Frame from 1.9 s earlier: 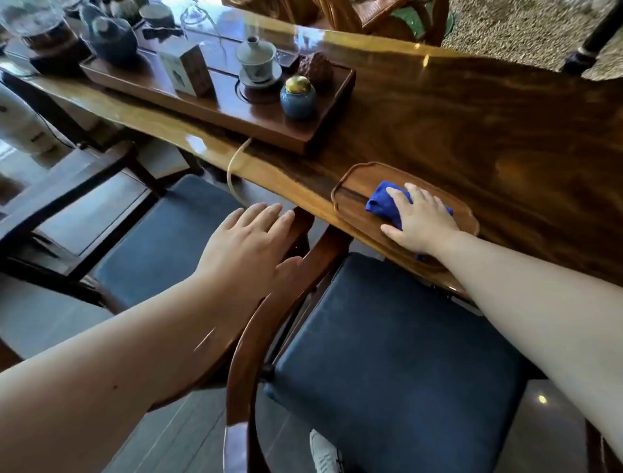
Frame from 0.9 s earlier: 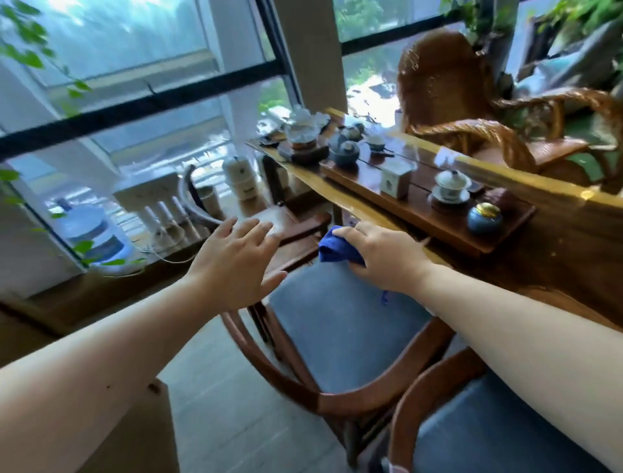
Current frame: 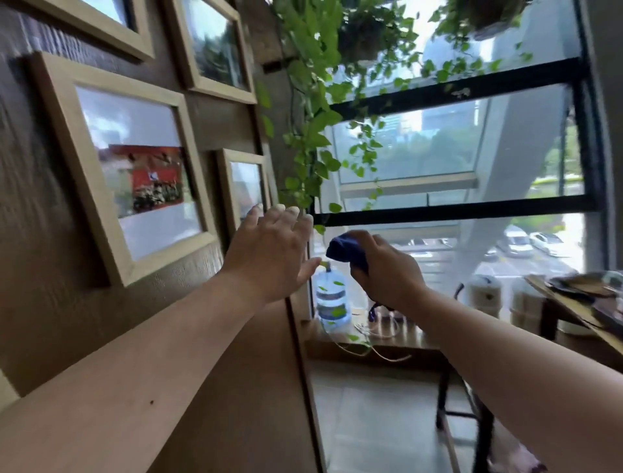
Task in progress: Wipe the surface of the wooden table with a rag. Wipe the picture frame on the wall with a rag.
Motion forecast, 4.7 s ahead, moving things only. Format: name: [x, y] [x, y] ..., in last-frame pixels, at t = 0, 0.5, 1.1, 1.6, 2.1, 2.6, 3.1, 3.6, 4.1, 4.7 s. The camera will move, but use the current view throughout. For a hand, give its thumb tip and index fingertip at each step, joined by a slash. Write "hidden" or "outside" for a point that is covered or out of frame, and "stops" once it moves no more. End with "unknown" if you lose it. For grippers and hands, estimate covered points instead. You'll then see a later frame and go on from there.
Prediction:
blue rag: [347, 251] [278, 191] [250, 182] [250, 188] [262, 210] [266, 225] [263, 242] [270, 210] [240, 110] [202, 15]
left hand: [319, 261]/[301, 217] [262, 190]/[242, 148] [248, 194]/[238, 144] [246, 199]/[237, 146] [244, 203]/[235, 146] [245, 203]/[234, 145] [247, 204]/[234, 145] [251, 191]/[235, 139] [219, 120]/[202, 71] [226, 71]/outside
right hand: [353, 264]/[349, 234] [278, 198]/[277, 180] [250, 197]/[245, 174] [250, 201]/[244, 177] [263, 221]/[257, 202] [270, 236]/[265, 221] [271, 253]/[259, 241] [277, 221]/[268, 205] [247, 125]/[238, 101] [207, 29]/outside

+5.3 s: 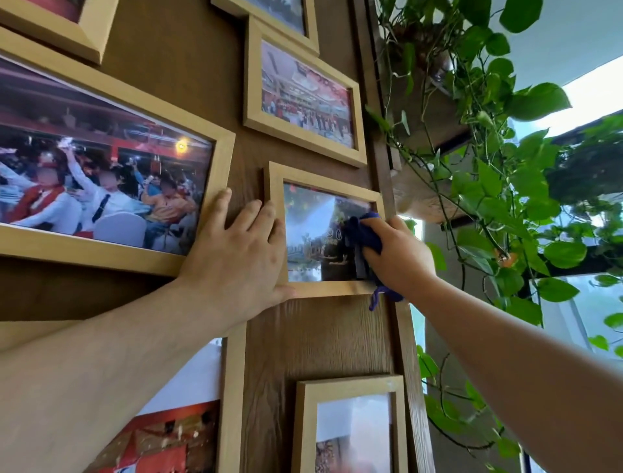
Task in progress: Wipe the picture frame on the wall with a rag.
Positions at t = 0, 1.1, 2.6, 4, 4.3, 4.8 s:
blue rag: [363, 235] [312, 266] [70, 367] [155, 448] outside outside
left hand: [305, 285]/[283, 207] [294, 296]/[282, 209] outside/[4, 308] outside/[46, 292] outside/[46, 292] outside/[45, 294]
right hand: [363, 246]/[362, 219] [320, 285]/[302, 252] [71, 420]/[70, 340] outside/[151, 420] outside/[93, 466] outside

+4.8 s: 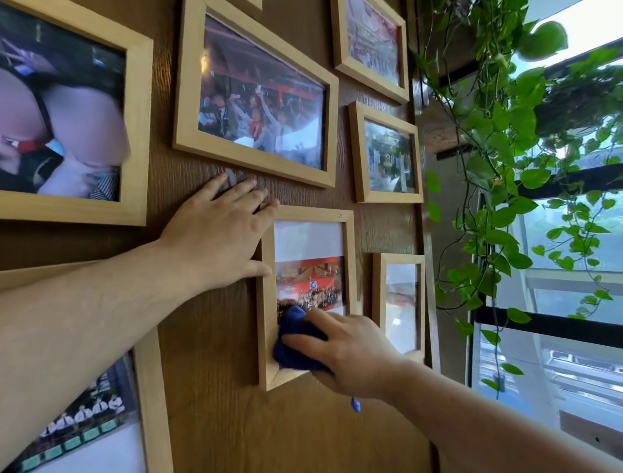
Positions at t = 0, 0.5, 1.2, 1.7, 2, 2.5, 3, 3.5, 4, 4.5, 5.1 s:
blue rag: [297, 340] [353, 326] [299, 102] [231, 57] [310, 104] [231, 77] [304, 110] [245, 123] [320, 152] [352, 151] [483, 241]
left hand: [279, 264]/[281, 189] [280, 264]/[280, 189] [236, 135]/[206, 85] [238, 146]/[189, 57] [235, 152]/[190, 62] [238, 150]/[199, 54] [238, 150]/[194, 55] [238, 147]/[200, 48] [238, 149]/[194, 52] [319, 185]/[303, 115] [460, 273]/[441, 228]
right hand: [307, 366]/[286, 335] [363, 349]/[344, 319] [304, 131]/[295, 90] [246, 79]/[231, 34] [314, 120]/[308, 83] [242, 112]/[225, 64] [306, 130]/[298, 96] [260, 153]/[236, 119] [341, 164]/[317, 144] [368, 167]/[351, 141] [506, 256]/[482, 223]

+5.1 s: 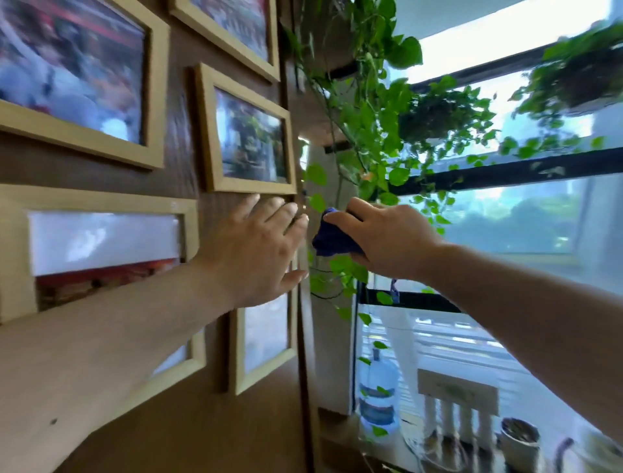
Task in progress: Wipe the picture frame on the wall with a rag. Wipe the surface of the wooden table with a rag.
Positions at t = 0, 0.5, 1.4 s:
blue rag: [334, 235] [533, 428] hidden
left hand: [305, 271]/[292, 222] [463, 449]/[455, 355] unknown
right hand: [353, 250]/[332, 217] [583, 465]/[540, 402] unknown

